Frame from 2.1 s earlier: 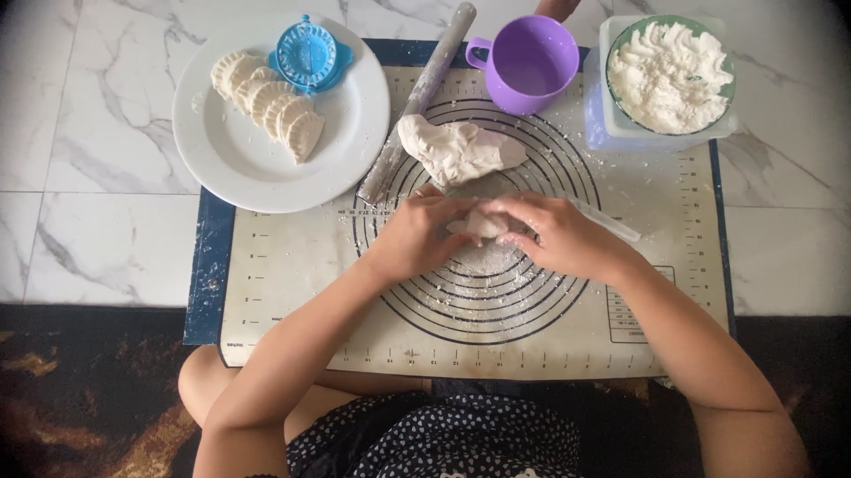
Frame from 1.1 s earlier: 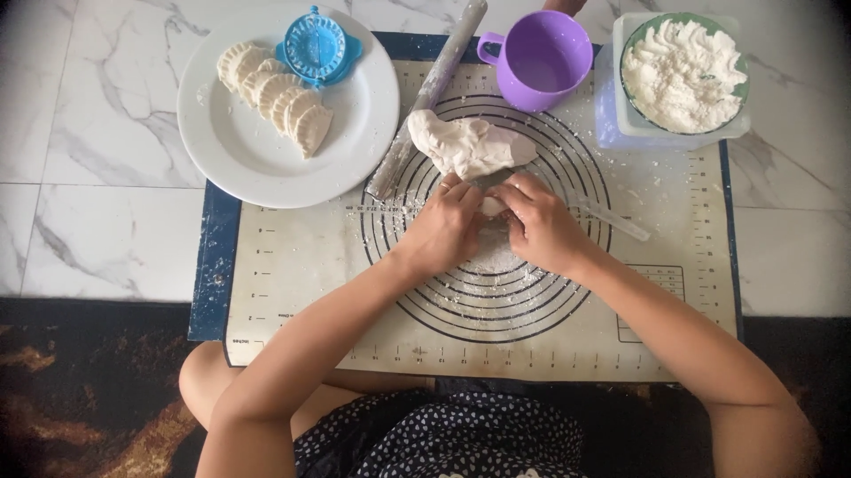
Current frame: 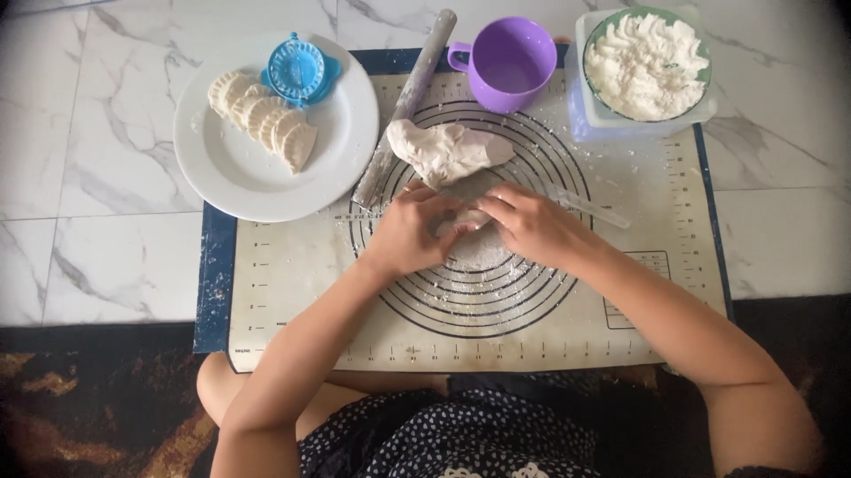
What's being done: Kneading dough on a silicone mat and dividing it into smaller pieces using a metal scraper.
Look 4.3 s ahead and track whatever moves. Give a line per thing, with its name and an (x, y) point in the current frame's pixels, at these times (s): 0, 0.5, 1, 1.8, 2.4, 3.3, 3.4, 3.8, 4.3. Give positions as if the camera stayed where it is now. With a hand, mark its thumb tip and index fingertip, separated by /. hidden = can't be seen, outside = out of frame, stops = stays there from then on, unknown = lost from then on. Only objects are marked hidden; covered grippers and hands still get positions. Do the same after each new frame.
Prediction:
left hand: (472, 226)/(463, 207) (474, 249)/(472, 215) (471, 224)/(467, 211) (467, 228)/(461, 218) (468, 233)/(461, 217) (457, 224)/(457, 209) (458, 229)/(457, 210) (475, 253)/(466, 194) (461, 246)/(459, 188)
right hand: (504, 214)/(481, 203) (509, 233)/(488, 213) (501, 230)/(484, 208) (494, 222)/(483, 208) (494, 222)/(483, 207) (507, 241)/(479, 217) (506, 242)/(481, 215) (502, 235)/(478, 203) (492, 243)/(471, 201)

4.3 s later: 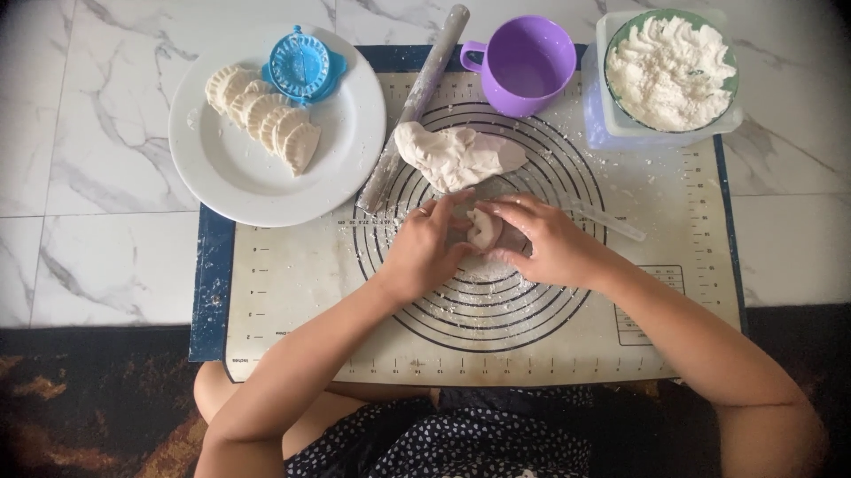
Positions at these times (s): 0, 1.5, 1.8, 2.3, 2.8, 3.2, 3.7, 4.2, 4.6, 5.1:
small piece of white dough: (483, 230) (475, 218) (476, 217) (482, 235) (486, 230) (481, 222) (478, 216) (475, 223) (475, 213) (481, 214)
left hand: (469, 254)/(470, 195) (476, 224)/(470, 195) (471, 228)/(463, 203) (468, 256)/(466, 225) (479, 248)/(473, 226) (473, 234)/(469, 228) (465, 222)/(467, 218) (482, 245)/(468, 219) (476, 226)/(466, 199) (476, 219)/(465, 209)
right hand: (501, 252)/(481, 209) (498, 222)/(472, 207) (492, 225)/(476, 205) (510, 245)/(486, 216) (503, 241)/(486, 214) (495, 228)/(482, 207) (495, 216)/(484, 205) (494, 228)/(486, 214) (493, 224)/(479, 200) (503, 223)/(478, 200)

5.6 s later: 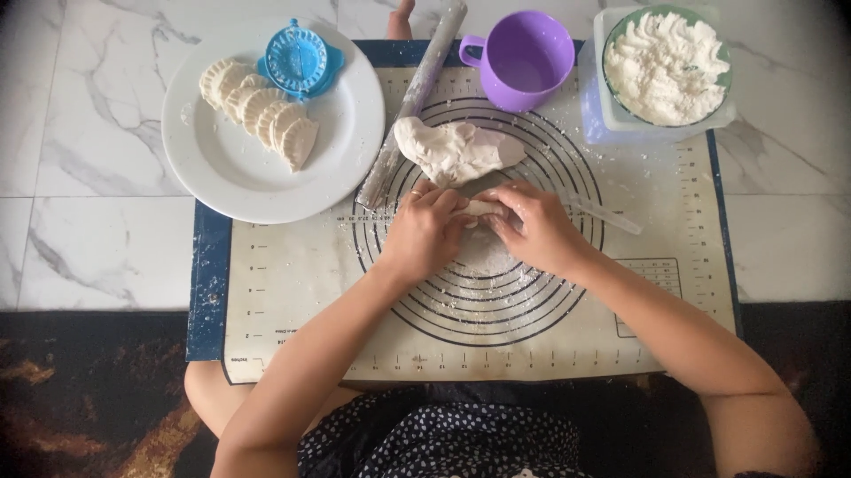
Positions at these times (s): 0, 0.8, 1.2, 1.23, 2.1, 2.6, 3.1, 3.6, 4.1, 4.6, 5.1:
small piece of white dough: (480, 208) (483, 218) (485, 221) (485, 221) (480, 211) (480, 227) (478, 231) (481, 221) (473, 198) (464, 200) (454, 212)
left hand: (471, 218)/(463, 206) (491, 248)/(473, 174) (478, 244)/(475, 185) (478, 242)/(476, 185) (470, 221)/(470, 182) (473, 235)/(471, 205) (478, 247)/(471, 216) (471, 221)/(466, 220) (453, 197)/(454, 175) (437, 183)/(440, 170) (402, 164)/(400, 137)
right hand: (501, 216)/(482, 198) (501, 234)/(488, 198) (509, 232)/(486, 200) (507, 232)/(483, 201) (504, 215)/(478, 196) (512, 240)/(491, 222) (501, 240)/(487, 216) (504, 222)/(480, 203) (501, 202)/(483, 186) (491, 204)/(470, 190) (477, 218)/(464, 203)

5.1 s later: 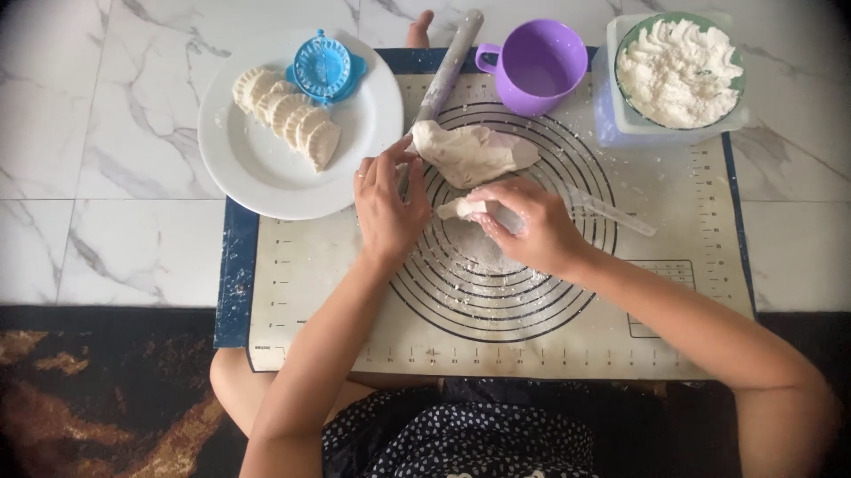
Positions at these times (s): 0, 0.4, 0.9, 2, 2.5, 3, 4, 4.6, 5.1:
small piece of white dough: (463, 208) (432, 206) (423, 218) (472, 233) (475, 218) (474, 217) (480, 215) stops
left hand: (414, 162)/(411, 136) (395, 155)/(392, 131) (380, 149)/(376, 130) (474, 234)/(463, 209) (468, 230)/(466, 203) (469, 218)/(469, 210) (474, 226)/(470, 207) (473, 219)/(465, 205) (486, 233)/(475, 205)
right hand: (485, 214)/(473, 199) (448, 212)/(435, 201) (447, 222)/(430, 213) (498, 242)/(479, 233) (492, 227)/(488, 207) (500, 216)/(472, 202) (518, 221)/(494, 207) (519, 231)/(495, 200) (508, 240)/(483, 198)

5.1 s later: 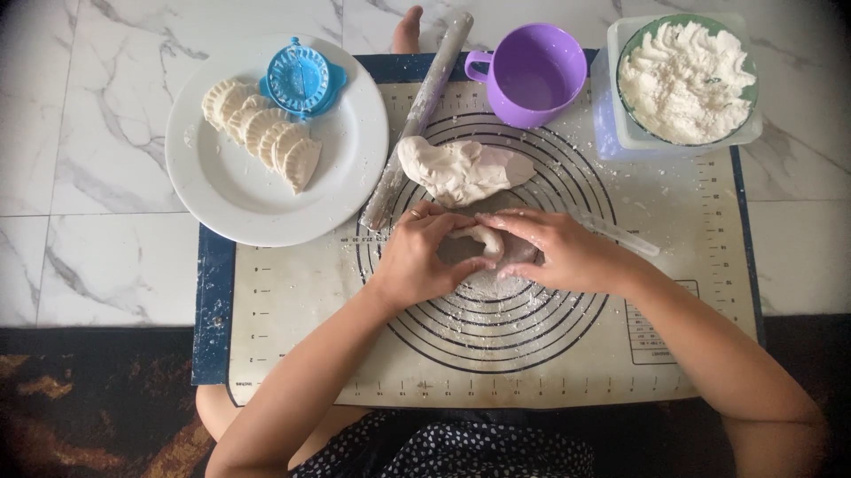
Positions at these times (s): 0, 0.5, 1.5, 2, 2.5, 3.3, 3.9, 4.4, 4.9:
small piece of white dough: (483, 238) (482, 235) (475, 255) (487, 251) (489, 243) (459, 228) (465, 225) (467, 233) (471, 238)
left hand: (486, 257)/(474, 226) (474, 245)/(466, 235) (474, 263)/(475, 230) (482, 266)/(477, 237) (474, 250)/(473, 244) (444, 207)/(433, 183) (436, 208)/(430, 191) (470, 250)/(461, 220) (476, 258)/(465, 225)
right hand: (510, 264)/(482, 220) (502, 244)/(477, 219) (510, 266)/(486, 249) (510, 259)/(488, 235) (512, 244)/(490, 229) (484, 243)/(459, 227) (496, 235)/(481, 219) (506, 246)/(480, 225) (505, 244)/(486, 218)

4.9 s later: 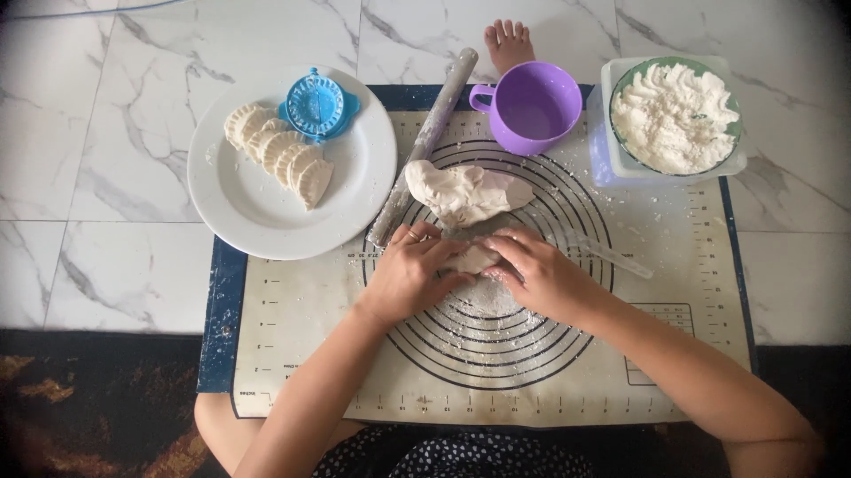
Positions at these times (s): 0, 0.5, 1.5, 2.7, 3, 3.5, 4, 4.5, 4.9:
small piece of white dough: (471, 260) (477, 259) (483, 256) (492, 257) stops
left hand: (475, 280)/(465, 248) (469, 259)/(466, 250) (464, 260)/(468, 241) (485, 270)/(481, 253) (488, 263)/(480, 252) (480, 259)/(475, 253) (476, 259)/(478, 247) (482, 275)/(478, 237) (486, 270)/(480, 241)
right hand: (503, 267)/(485, 242) (505, 265)/(484, 246) (522, 279)/(492, 248) (519, 265)/(493, 241) (520, 257)/(491, 236) (519, 250)/(487, 230) (507, 262)/(487, 238) (511, 272)/(496, 238) (511, 263)/(493, 238)

